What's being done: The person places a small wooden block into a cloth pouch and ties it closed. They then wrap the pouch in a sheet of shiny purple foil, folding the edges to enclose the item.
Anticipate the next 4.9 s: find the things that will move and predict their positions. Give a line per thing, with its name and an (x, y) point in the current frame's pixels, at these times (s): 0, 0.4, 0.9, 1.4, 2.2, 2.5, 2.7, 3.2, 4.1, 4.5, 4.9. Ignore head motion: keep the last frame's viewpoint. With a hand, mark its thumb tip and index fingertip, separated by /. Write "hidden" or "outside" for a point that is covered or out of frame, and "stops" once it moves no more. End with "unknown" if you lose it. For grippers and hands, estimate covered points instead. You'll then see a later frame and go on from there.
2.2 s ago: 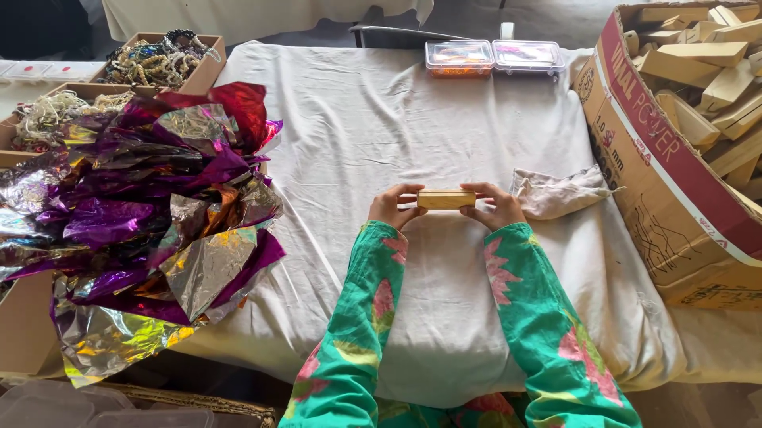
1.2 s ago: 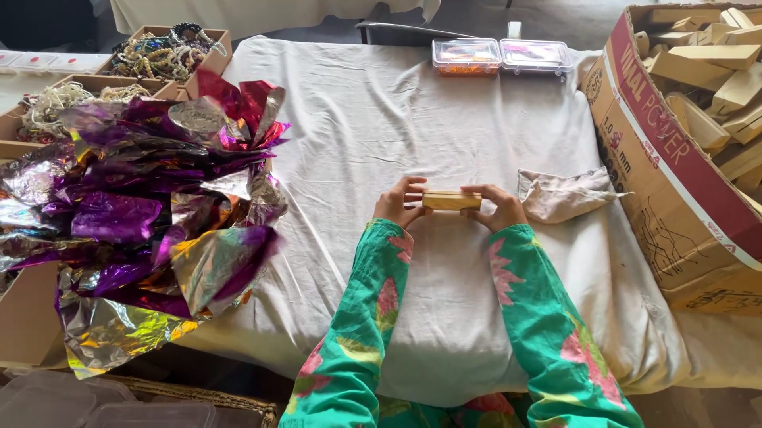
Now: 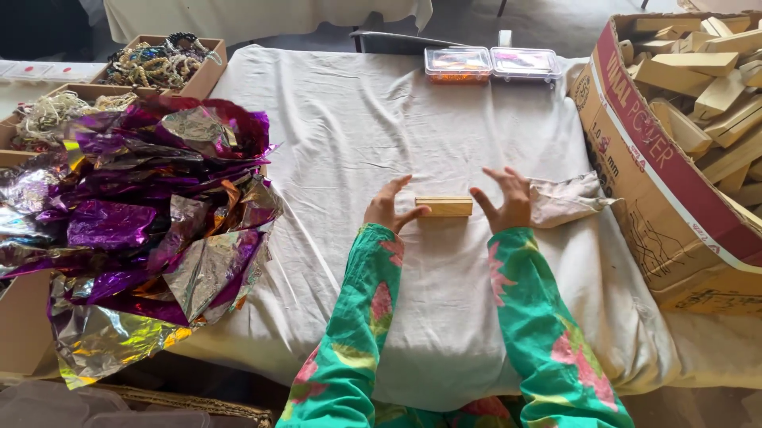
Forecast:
purple and silver foil sheet: (214, 269) (214, 269) (214, 269) (214, 269) (223, 266) (277, 269) (307, 269) (393, 247) (425, 167) (394, 179) (382, 188)
left hand: (426, 211)/(409, 177) (424, 181)/(419, 172) (326, 246)/(303, 241) (192, 280)/(156, 262) (217, 275)/(187, 275) (343, 300)/(341, 298) (402, 297)/(405, 291) (465, 248)/(470, 244) (399, 191)/(407, 186) (391, 205)/(355, 185) (397, 205)/(380, 195)
right hand: (473, 188)/(493, 168) (473, 187)/(480, 175) (483, 190)/(487, 175) (481, 192)/(483, 179) (478, 194)/(478, 182) (476, 193)/(476, 182) (477, 192)/(476, 182) (477, 192)/(453, 196) (474, 204)/(475, 178) (428, 232)/(456, 177) (445, 224)/(444, 195)

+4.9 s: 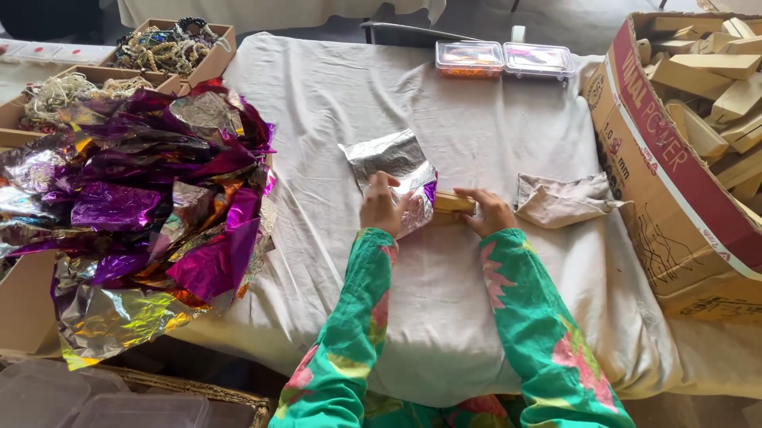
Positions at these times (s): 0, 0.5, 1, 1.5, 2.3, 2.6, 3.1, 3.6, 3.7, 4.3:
small stack of wooden blocks: (451, 203) (483, 175) (462, 189) (457, 214) stops
purple and silver foil sheet: (395, 176) (411, 176) (456, 176) (460, 172) (462, 177) (454, 182) stops
left hand: (410, 193)/(394, 183) (439, 223)/(433, 208) (455, 213)/(444, 210) (438, 228)/(442, 199) (437, 225)/(432, 194) (435, 221)/(434, 197) (433, 221)/(431, 198) (424, 196)/(421, 197) (433, 200)/(427, 193) (433, 205)/(426, 197)
right hand: (458, 214)/(458, 184) (482, 192)/(497, 168) (469, 202)/(474, 180) (469, 231)/(465, 204) (471, 225)/(468, 197) (473, 224)/(470, 198) (473, 224)/(469, 198) (473, 223)/(472, 194) (473, 220)/(473, 194) (470, 213)/(471, 193)

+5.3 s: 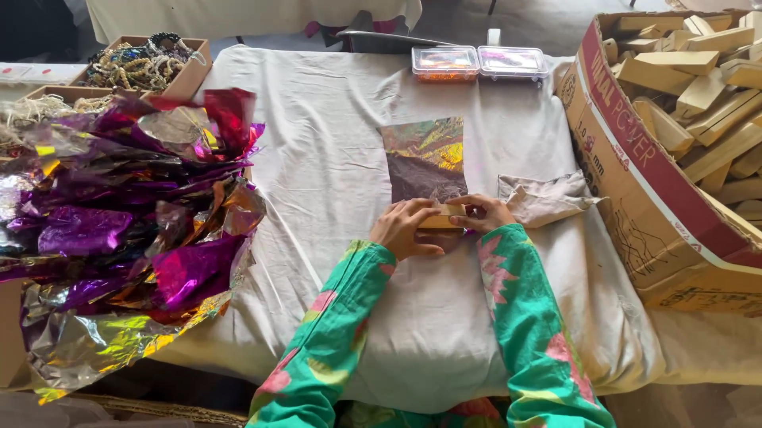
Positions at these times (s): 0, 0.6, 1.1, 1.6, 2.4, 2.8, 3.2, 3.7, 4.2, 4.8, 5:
small stack of wooden blocks: (439, 218) (443, 213) (442, 211) (433, 213) (435, 213) (435, 214) (438, 215) hidden hidden (445, 237) (443, 236)
purple and silver foil sheet: (426, 172) (427, 180) (430, 182) (436, 181) (430, 185) (431, 183) (441, 174) (437, 182) (432, 189) (428, 198) (426, 195)
left hand: (442, 247)/(436, 211) (431, 224)/(426, 219) (427, 219)/(424, 216) (342, 204)/(276, 217) (334, 186)/(225, 216) (439, 227)/(431, 205) (429, 226)/(424, 211) (432, 224)/(425, 216) (430, 217)/(424, 212) (427, 220)/(426, 217) (427, 224)/(427, 219)
right hand: (453, 221)/(450, 203) (453, 220)/(451, 199) (449, 228)/(448, 199) (449, 227)/(448, 202) (451, 227)/(449, 203) (453, 228)/(451, 204) (448, 226)/(448, 204) (450, 221)/(448, 208) (452, 216)/(447, 209) (465, 208)/(455, 216) (450, 225)/(447, 214)

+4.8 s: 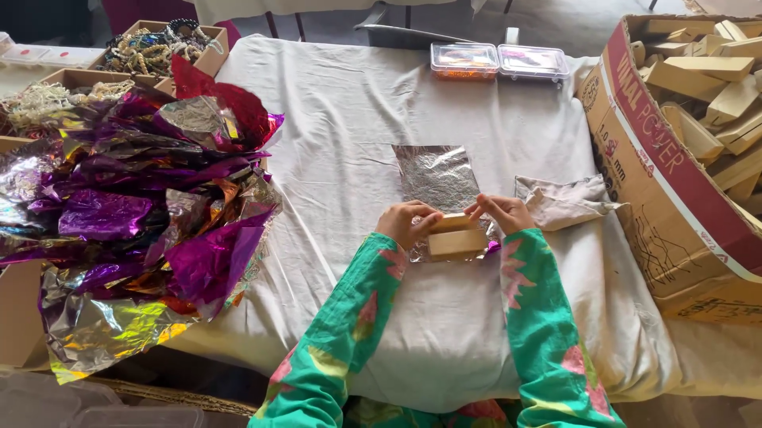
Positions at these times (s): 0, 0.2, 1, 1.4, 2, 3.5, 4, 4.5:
purple and silver foil sheet: (441, 194) (439, 191) (447, 184) (441, 189) (447, 191) (449, 196) (459, 192) (457, 197)
left hand: (439, 216)/(438, 214) (439, 220)/(438, 216) (449, 252)/(449, 220) (446, 235)/(446, 221) (447, 230)/(442, 221) (452, 235)/(443, 216) (453, 244)/(445, 208) (449, 234)/(445, 214)
right hand: (477, 205)/(467, 213) (462, 222)/(459, 211) (460, 245)/(453, 218) (459, 239)/(455, 219) (463, 243)/(455, 218) (469, 249)/(458, 209) (467, 238)/(462, 212) (467, 229)/(461, 210)

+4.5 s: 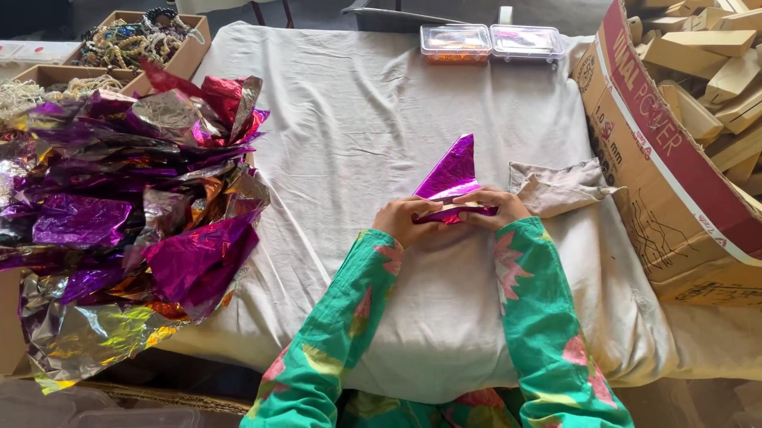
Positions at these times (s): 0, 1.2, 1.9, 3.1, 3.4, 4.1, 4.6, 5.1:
purple and silver foil sheet: (451, 187) (441, 184) (440, 181) (433, 188) (437, 189) stops
left hand: (444, 226)/(440, 204) (443, 223)/(441, 201) (441, 221)/(433, 193) (433, 211)/(420, 185) (432, 227)/(434, 200) (430, 225)/(431, 198) (428, 223)/(429, 197) (425, 217)/(417, 195)
right hand: (463, 219)/(456, 201) (469, 192)/(466, 188) (448, 222)/(446, 191) (449, 228)/(444, 195) (452, 226)/(449, 190) (485, 184)/(491, 168) (454, 222)/(455, 193) (455, 208)/(465, 185)

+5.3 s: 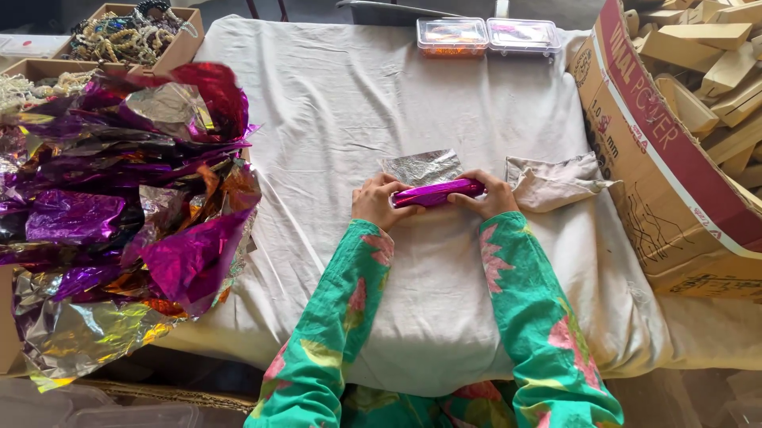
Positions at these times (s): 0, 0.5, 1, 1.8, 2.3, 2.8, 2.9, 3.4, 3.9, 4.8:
left hand: (423, 211)/(409, 191) (424, 211)/(405, 193) (423, 206)/(403, 195) (395, 181)/(388, 176) (406, 180)/(387, 167) (417, 188)/(407, 177) (420, 191)/(410, 170) (422, 193)/(421, 189) (429, 212)/(429, 191) (415, 192)/(410, 175)
right hand: (450, 198)/(460, 177) (459, 184)/(461, 175) (449, 182)/(467, 161) (440, 211)/(439, 182) (441, 212)/(440, 183) (439, 209)/(441, 181) (439, 210)/(441, 182) (445, 195)/(453, 167) (445, 194)/(450, 188) (463, 173)/(480, 151)

